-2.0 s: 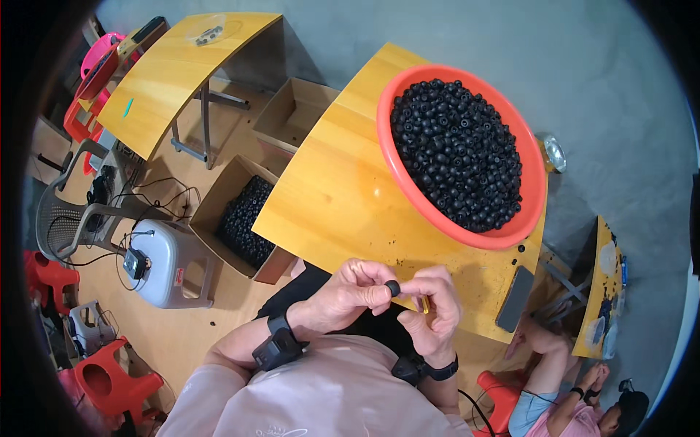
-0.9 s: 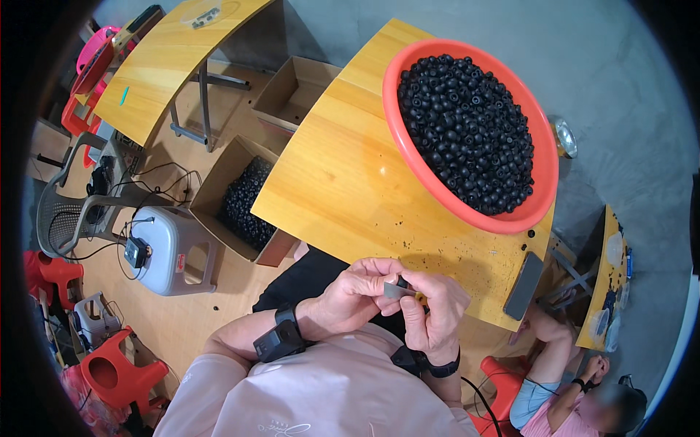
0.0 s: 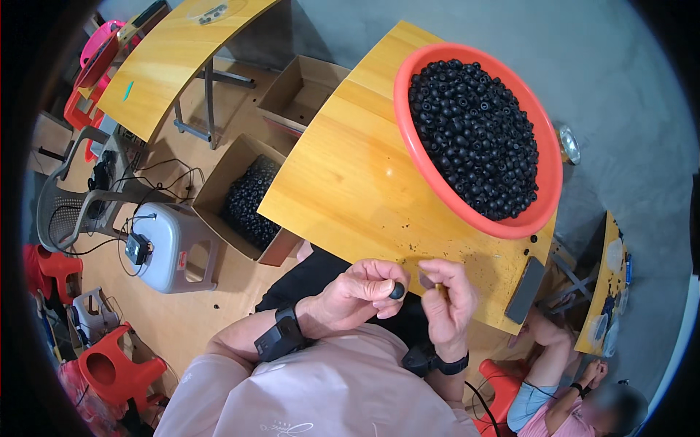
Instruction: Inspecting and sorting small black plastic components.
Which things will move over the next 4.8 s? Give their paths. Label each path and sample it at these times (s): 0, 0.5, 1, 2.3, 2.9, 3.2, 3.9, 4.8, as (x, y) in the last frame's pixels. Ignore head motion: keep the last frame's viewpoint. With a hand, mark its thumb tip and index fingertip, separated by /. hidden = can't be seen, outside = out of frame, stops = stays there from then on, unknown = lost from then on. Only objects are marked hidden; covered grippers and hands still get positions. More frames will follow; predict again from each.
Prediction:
small yellow-handled knife: (435, 286) (495, 251) (500, 183) (427, 323) (423, 320) (422, 318) (436, 282) (508, 174)
black plastic bead: (397, 291) (267, 228) hidden hidden hidden hidden hidden hidden
black plastic bead: hidden hidden hidden (395, 317) (416, 306) (417, 307) (397, 313) hidden
left hand: (388, 284)/(392, 303) (252, 225)/(270, 234) (210, 197)/(230, 194) (386, 319)/(401, 318) (402, 307)/(416, 309) (402, 308)/(417, 313) (388, 311)/(398, 320) (207, 193)/(217, 225)
right hand: (421, 290)/(425, 270) (472, 235)/(479, 232) (492, 191)/(495, 181) (393, 319)/(399, 311) (419, 319)/(423, 297) (417, 317)/(420, 300) (438, 287)/(437, 277) (497, 184)/(504, 173)

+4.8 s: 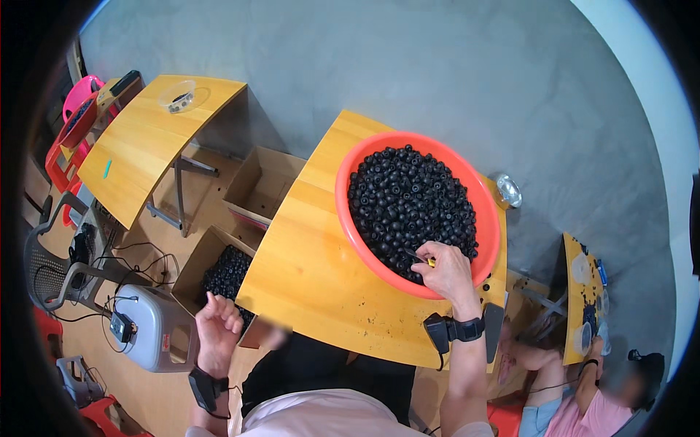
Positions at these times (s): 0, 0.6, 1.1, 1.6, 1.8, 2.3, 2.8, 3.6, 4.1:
small yellow-handled knife: (427, 260) (466, 274) (489, 296) (431, 292) (430, 281) (403, 369) (381, 402) (337, 374) (325, 365)
black plastic bead: hidden hidden hidden hidden hidden (381, 360) (359, 394) (305, 363) (323, 358)
left hand: (207, 292)/(217, 314) (393, 360)/(395, 382) outside outside (214, 378)/(235, 415) (345, 384)/(366, 375) (345, 389)/(363, 389) (297, 359)/(310, 367) (310, 355)/(327, 363)
right hand: (418, 269)/(423, 259) (461, 279)/(464, 276) (479, 300)/(481, 298) (417, 293)/(421, 289) (409, 278)/(411, 273) (380, 365)/(382, 358) (358, 395)/(363, 386) (325, 374)/(327, 357) (325, 366)/(322, 353)

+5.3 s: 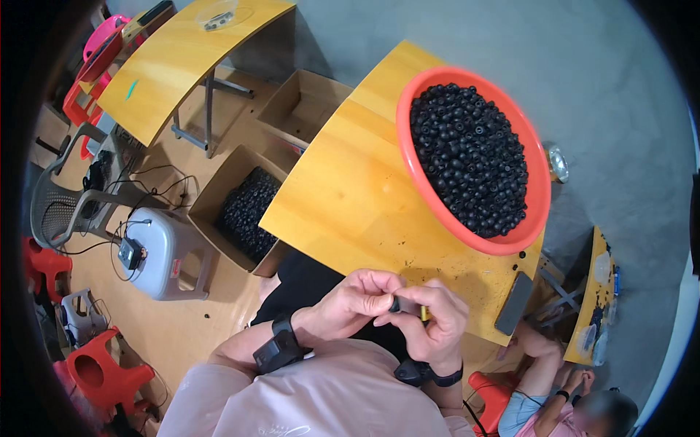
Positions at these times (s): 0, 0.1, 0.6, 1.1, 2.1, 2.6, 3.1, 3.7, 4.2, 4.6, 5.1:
small yellow-handled knife: (420, 311) (412, 306) (505, 208) (504, 191) (400, 334) (409, 324) (411, 331) (417, 341) (429, 347) (423, 342) (368, 296)
black plastic bead: (395, 305) (388, 299) (239, 201) hidden hidden hidden hidden hidden hidden hidden hidden
black plastic bead: hidden hidden hidden hidden (375, 328) (381, 319) (403, 318) (411, 331) (408, 345) (393, 348) (332, 291)
left hand: (384, 299)/(397, 308) (379, 297)/(392, 305) (229, 201)/(240, 209) (235, 210)/(248, 199) (366, 324)/(381, 327) (370, 313)/(384, 322) (390, 316)/(406, 324) (400, 329)/(408, 338) (399, 342)/(407, 347) (388, 342)/(396, 349) (322, 283)/(336, 297)
right hand: (396, 309)/(404, 293) (388, 302)/(393, 295) (487, 204)/(496, 199) (494, 201)/(502, 192) (365, 335)/(374, 321) (387, 326)/(391, 310) (405, 333)/(406, 313) (418, 332)/(420, 317) (407, 345)/(413, 336) (397, 338)/(405, 346) (345, 304)/(347, 286)

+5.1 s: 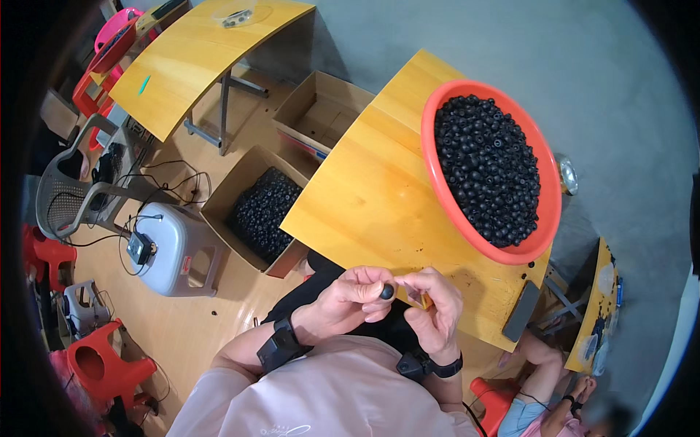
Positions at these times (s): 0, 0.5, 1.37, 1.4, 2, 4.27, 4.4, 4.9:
small yellow-handled knife: (421, 296) (397, 314) (448, 310) (464, 303) (520, 206) (471, 314) (467, 314) (465, 317)
left hand: (378, 283)/(388, 296) (377, 299)/(394, 309) (393, 293)/(404, 297) (372, 279)/(386, 278) (281, 191)/(301, 187) (455, 298)/(458, 308) (457, 301)/(457, 311) (459, 306)/(461, 317)
right hand: (400, 303)/(403, 287) (395, 319)/(396, 301) (440, 311)/(444, 298) (453, 304)/(459, 290) (509, 211)/(514, 203) (468, 319)/(474, 304) (465, 318)/(470, 304) (465, 319)/(467, 309)

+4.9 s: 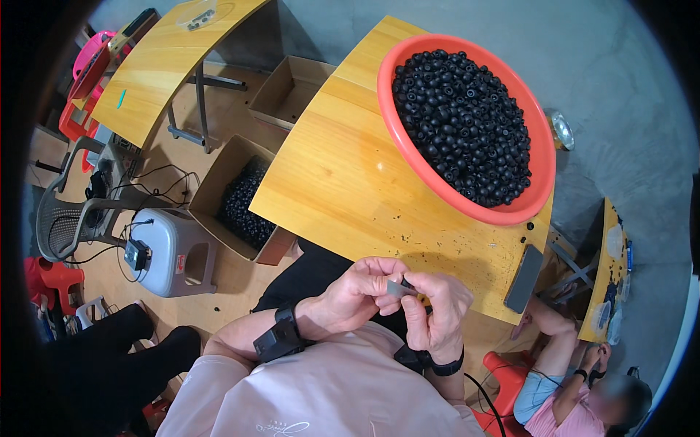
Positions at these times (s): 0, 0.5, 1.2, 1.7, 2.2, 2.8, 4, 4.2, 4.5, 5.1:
small yellow-handled knife: (408, 292) (420, 285) (491, 142) (461, 132) (469, 140) (412, 314) (393, 308) (392, 308) (398, 305) (412, 278)
black plastic bead: (407, 282) (381, 284) hidden hidden hidden hidden hidden hidden hidden hidden
black plastic bead: hidden hidden hidden hidden hidden (381, 300) (384, 293) (388, 294) (394, 291) (370, 284)
left hand: (393, 277)/(404, 292) (374, 270)/(386, 288) (211, 190)/(219, 184) (238, 196)/(258, 187) (311, 255)/(332, 257) (363, 299)/(384, 301) (370, 292)/(385, 299) (375, 293)/(390, 300) (381, 290)/(394, 297) (359, 281)/(373, 291)
right hand: (409, 295)/(410, 281) (394, 283)/(401, 266) (475, 145)/(484, 135) (453, 140)/(463, 130) (455, 149)/(465, 140) (374, 306)/(388, 295) (389, 313)/(393, 285) (389, 309)/(392, 291) (394, 307)/(396, 290) (396, 275)/(399, 264)

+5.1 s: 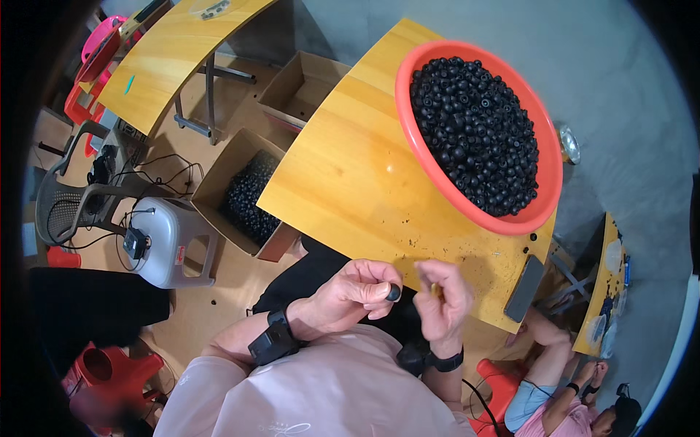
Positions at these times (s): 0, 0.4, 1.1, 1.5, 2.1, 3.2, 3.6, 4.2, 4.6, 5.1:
small yellow-handled knife: (432, 286) (445, 261) (494, 177) (434, 323) (456, 321) (440, 307) (557, 193) (538, 149) (484, 335) (483, 347)
black plastic bead: (393, 292) (319, 250) hidden hidden hidden hidden hidden hidden hidden hidden
black plastic bead: hidden hidden hidden (409, 317) (422, 317) (412, 296) hidden hidden hidden hidden
black plastic bead: hidden hidden hidden hidden hidden hidden hidden hidden (456, 326) (471, 324)
left hand: (383, 289)/(394, 298) (302, 245)/(318, 246) (257, 209)/(284, 205) (403, 315)/(412, 313) (414, 310)/(423, 319) (400, 287)/(414, 300) (228, 187)/(243, 186) (244, 204)/(269, 190) (175, 428)/(290, 407) unknown
right hand: (417, 284)/(420, 272) (419, 243)/(428, 247) (457, 181)/(467, 168) (402, 322)/(414, 301) (421, 320)/(426, 304) (414, 297)/(423, 278) (540, 185)/(550, 182) (522, 156)/(528, 155) (452, 335)/(450, 324) (468, 333)/(468, 330)

